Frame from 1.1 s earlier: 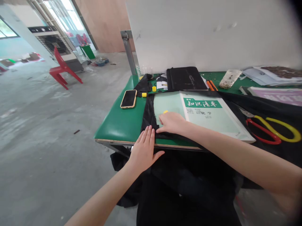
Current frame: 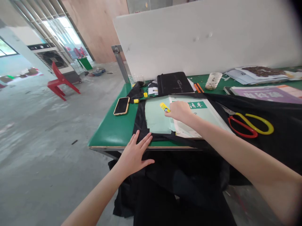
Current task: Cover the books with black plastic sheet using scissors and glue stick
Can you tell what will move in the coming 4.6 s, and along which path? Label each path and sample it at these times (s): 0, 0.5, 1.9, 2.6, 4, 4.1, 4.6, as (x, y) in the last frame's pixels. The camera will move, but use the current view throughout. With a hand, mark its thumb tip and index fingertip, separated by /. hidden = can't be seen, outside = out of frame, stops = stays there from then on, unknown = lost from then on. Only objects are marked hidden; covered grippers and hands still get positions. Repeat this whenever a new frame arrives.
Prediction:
yellow glue stick: (166, 109) (151, 108) (139, 122) (135, 128) (132, 126) (133, 124) (134, 124)
black plastic sheet: (161, 137) (157, 138) (151, 144) (149, 143) (149, 140) stops
left hand: (155, 161)/(154, 137) (155, 160)/(153, 137) (144, 158)/(144, 143) (141, 154)/(137, 138) (140, 151)/(136, 137) stops
right hand: (167, 114)/(173, 114) (153, 116)/(156, 115) (137, 127)/(139, 126) (134, 135)/(139, 132) (132, 132)/(137, 129) (133, 130)/(137, 127) (132, 132)/(137, 129)

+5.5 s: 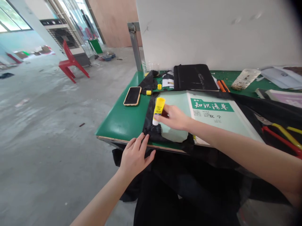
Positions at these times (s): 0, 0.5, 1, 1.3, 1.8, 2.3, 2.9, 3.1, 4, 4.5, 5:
yellow glue stick: (159, 110) (148, 121) (152, 123) (156, 122) (164, 117) (165, 112) (166, 107) stops
black plastic sheet: (163, 141) (161, 143) (162, 143) (163, 143) (164, 144) (163, 142) (155, 132) (155, 131) (159, 135) (161, 137) (162, 135)
left hand: (152, 150)/(150, 135) (149, 148)/(147, 135) (152, 147)/(149, 132) (156, 148)/(149, 131) (158, 147)/(150, 131) (152, 144)/(149, 129) (147, 138)/(143, 120) (147, 136)/(144, 121) (149, 130)/(147, 132) (150, 129)/(148, 129) (150, 128)/(150, 126)
right hand: (154, 117)/(159, 117) (145, 128)/(151, 127) (148, 126)/(153, 132) (150, 124)/(153, 129) (159, 118)/(164, 124) (159, 119)/(166, 113) (154, 149)/(149, 120) (155, 140)/(151, 120) (169, 127)/(157, 127) (160, 134)/(162, 130) unknown

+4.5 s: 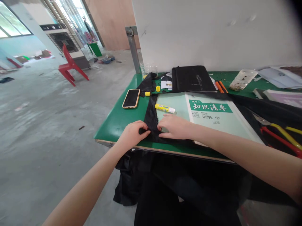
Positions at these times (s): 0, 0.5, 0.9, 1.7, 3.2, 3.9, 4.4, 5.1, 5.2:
yellow glue stick: (165, 109) (165, 109) (165, 109) (165, 109) (147, 117) (138, 124) (136, 124) (141, 124) (142, 121)
black plastic sheet: (159, 139) (161, 138) (164, 138) (158, 138) (164, 140) (148, 136) (147, 137) (148, 136) (148, 133)
left hand: (149, 131)/(147, 132) (148, 131)/(148, 129) (156, 148)/(157, 135) (159, 156)/(156, 135) (169, 169)/(166, 138) (168, 169)/(163, 138) (166, 166)/(163, 138) stops

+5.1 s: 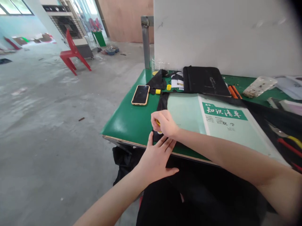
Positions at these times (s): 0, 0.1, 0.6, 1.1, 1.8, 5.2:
yellow glue stick: (158, 125) (159, 121) (163, 124) (168, 123) (182, 112) (168, 83)
black plastic sheet: (161, 137) (161, 134) (162, 136) (162, 135) (176, 140) (169, 147)
left hand: (181, 169)/(177, 140) (180, 169)/(178, 140) (181, 170)/(178, 140) (181, 170)/(179, 140) (183, 163)/(182, 140) (164, 98)/(161, 95)
right hand: (154, 115)/(160, 124) (156, 116)/(161, 124) (160, 116)/(165, 126) (163, 114)/(168, 123) (183, 96)/(185, 105) (166, 71)/(168, 76)

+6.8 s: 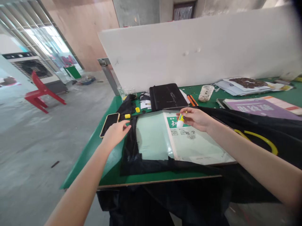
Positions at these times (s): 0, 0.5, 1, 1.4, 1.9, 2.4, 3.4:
yellow glue stick: (181, 121) (198, 118) (203, 116) (189, 120) stops
black plastic sheet: (153, 166) (153, 166) (153, 166) (159, 161) (157, 161) (161, 160) (159, 163)
right hand: (182, 113)/(181, 110) (195, 115)/(192, 115) (191, 119)/(190, 117) (184, 128)/(189, 128) (189, 131)/(194, 124) (206, 160)/(209, 162) (199, 160)/(198, 151)

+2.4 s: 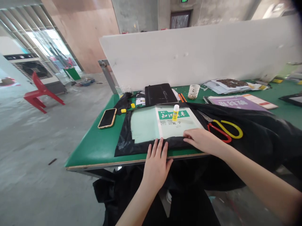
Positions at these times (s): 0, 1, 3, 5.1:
black plastic sheet: (151, 146) (150, 149) (149, 152) (149, 152)
left hand: (171, 158)/(169, 143) (149, 163)/(151, 148) (114, 125)/(100, 120) (110, 123)/(106, 116)
right hand: (184, 139)/(186, 142) (177, 139)/(178, 134) unknown

